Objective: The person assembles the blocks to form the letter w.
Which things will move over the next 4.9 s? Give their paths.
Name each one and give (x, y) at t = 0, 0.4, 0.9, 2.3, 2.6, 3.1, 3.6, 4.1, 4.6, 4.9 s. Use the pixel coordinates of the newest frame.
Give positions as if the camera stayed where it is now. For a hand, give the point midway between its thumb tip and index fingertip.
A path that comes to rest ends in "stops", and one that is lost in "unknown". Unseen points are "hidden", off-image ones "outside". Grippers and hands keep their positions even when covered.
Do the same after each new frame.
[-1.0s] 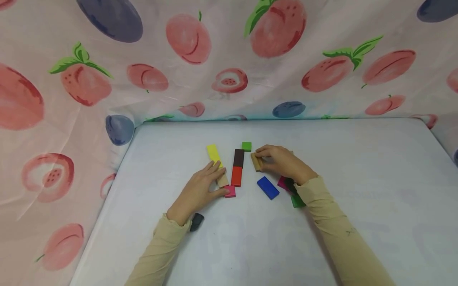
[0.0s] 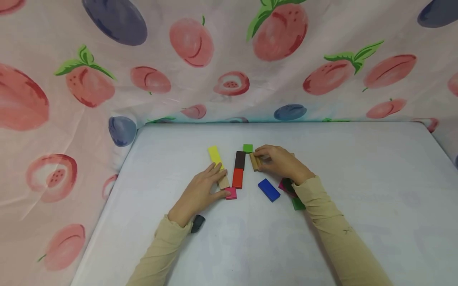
blue rectangular block: (269, 190) (269, 190) (269, 190) (269, 190) (269, 191) (267, 189) (265, 185) (263, 182) stops
right hand: (257, 162) (256, 162) (258, 164) (268, 190) (268, 192) (268, 190) (266, 187) (264, 184) stops

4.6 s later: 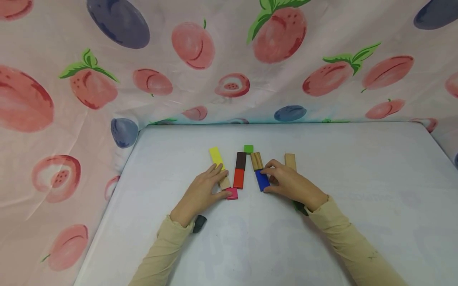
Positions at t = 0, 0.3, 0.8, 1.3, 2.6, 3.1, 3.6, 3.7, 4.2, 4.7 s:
green square block: (298, 207) (298, 207) (298, 207) (298, 207) (298, 207) (298, 207) (301, 204) (300, 204) (298, 205) (289, 205)
right hand: (263, 183) (263, 183) (262, 182) (265, 181) (293, 189) (298, 198) (302, 208) (302, 208) (300, 207) (292, 207)

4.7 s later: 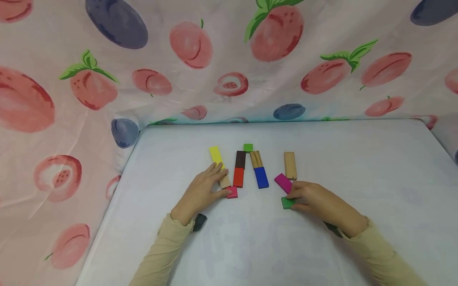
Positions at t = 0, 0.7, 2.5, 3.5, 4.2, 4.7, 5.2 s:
green square block: (288, 203) (276, 199) (269, 193) stops
magenta rectangular block: (284, 184) (281, 179) (280, 173) (281, 178) (281, 178) (279, 176) (277, 178)
right hand: (291, 205) (279, 201) (272, 196) (280, 182) (281, 181) (279, 180) (277, 181)

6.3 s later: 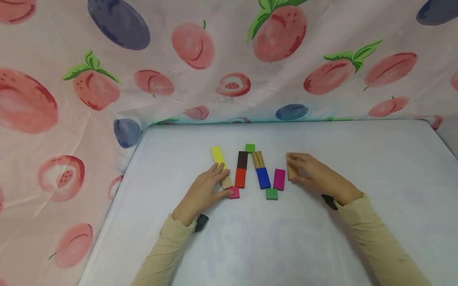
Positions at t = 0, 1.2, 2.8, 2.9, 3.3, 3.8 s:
long plain wooden block: (292, 166) (289, 158) (282, 156) stops
right hand: (291, 170) (289, 162) (281, 160) stops

